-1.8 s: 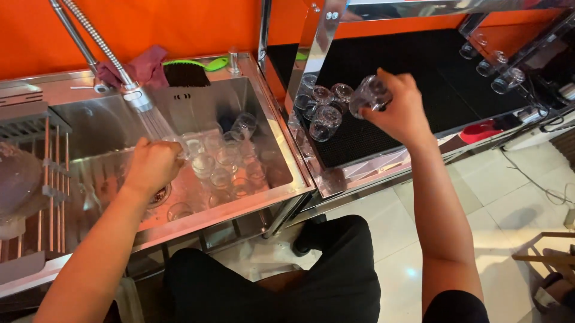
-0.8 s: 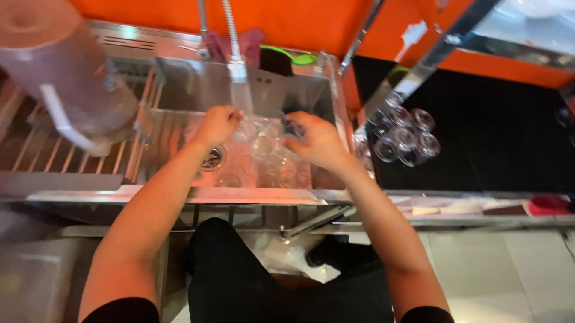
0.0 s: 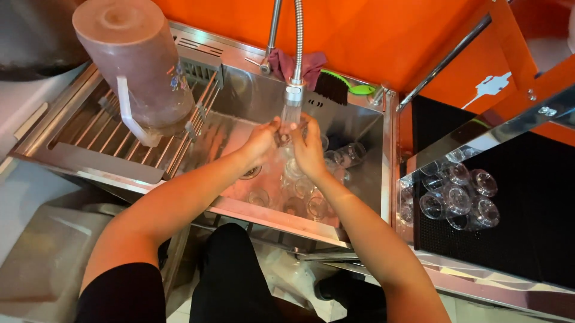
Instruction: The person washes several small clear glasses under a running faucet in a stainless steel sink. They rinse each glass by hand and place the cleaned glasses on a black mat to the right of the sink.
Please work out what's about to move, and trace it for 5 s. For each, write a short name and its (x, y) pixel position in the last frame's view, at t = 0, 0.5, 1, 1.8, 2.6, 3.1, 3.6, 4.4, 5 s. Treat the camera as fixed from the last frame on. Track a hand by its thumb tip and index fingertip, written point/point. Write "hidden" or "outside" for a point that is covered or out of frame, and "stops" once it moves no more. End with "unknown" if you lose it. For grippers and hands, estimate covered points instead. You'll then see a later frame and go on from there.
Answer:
small clear glass: (287, 135) (297, 144) (298, 149) (294, 145) (296, 143) (298, 142) (297, 142) (286, 148) (289, 143)
left hand: (280, 116)/(283, 128) (297, 137)/(294, 143) (298, 155)/(292, 155) (292, 156)/(289, 155) (303, 136)/(305, 140) (300, 147)/(302, 148) (302, 143)/(298, 149) (291, 114)/(300, 138) (290, 134)/(295, 136)
right hand: (295, 125)/(301, 115) (317, 120)/(297, 134) (308, 122)/(292, 134) (306, 122)/(288, 139) (307, 124)/(294, 132) (306, 122)/(295, 127) (304, 121)/(296, 132) (284, 132)/(290, 120) (298, 121)/(300, 126)

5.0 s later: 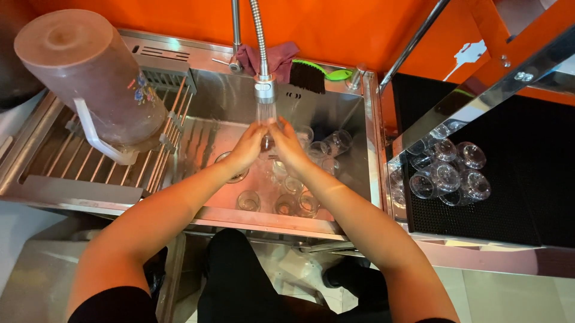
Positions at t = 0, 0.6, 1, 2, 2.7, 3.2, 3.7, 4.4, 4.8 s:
small clear glass: (267, 140) (263, 130) (263, 145) (270, 130) (277, 144) (311, 132) (306, 182) (330, 191) (332, 193)
small clear glass: (248, 202) (248, 202) (248, 202) (248, 202) (248, 202) (248, 201) (246, 197) (275, 187) (291, 186)
left hand: (267, 131)/(273, 132) (252, 119)/(262, 115) (267, 118)/(271, 131) (257, 117)/(263, 125) (257, 162)/(262, 159) (260, 213)/(251, 190) (251, 215)/(243, 204) (273, 206)/(265, 174) (288, 200)/(292, 175)
right hand: (272, 117)/(277, 121) (266, 117)/(277, 119) (265, 130)/(265, 123) (262, 140)/(280, 112) (283, 158)/(285, 135) (300, 145)/(309, 120) (297, 196)/(304, 164) (314, 206)/(334, 175) (312, 207)/(335, 176)

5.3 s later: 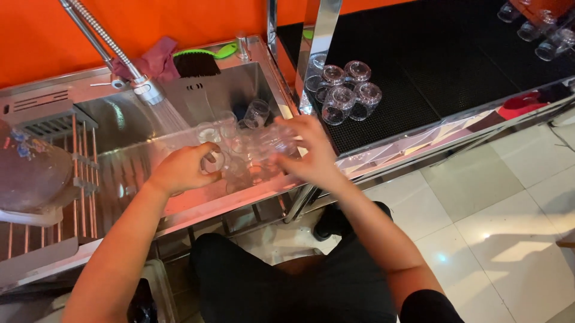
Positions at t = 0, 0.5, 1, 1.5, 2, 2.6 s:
small clear glass: (275, 144) (383, 101) (376, 121) stops
small clear glass: (212, 161) (208, 159) (208, 160) (193, 154) (184, 152) (188, 142)
left hand: (220, 176)/(216, 153) (217, 173)/(211, 155) (216, 174)/(209, 156) (206, 164)/(193, 147) (186, 152)/(176, 148) (182, 141)/(181, 147)
right hand: (269, 160)/(276, 125) (373, 112)/(397, 86) (368, 131)/(384, 114) (277, 138)/(281, 126) (185, 173)/(180, 143) (185, 146)/(189, 133)

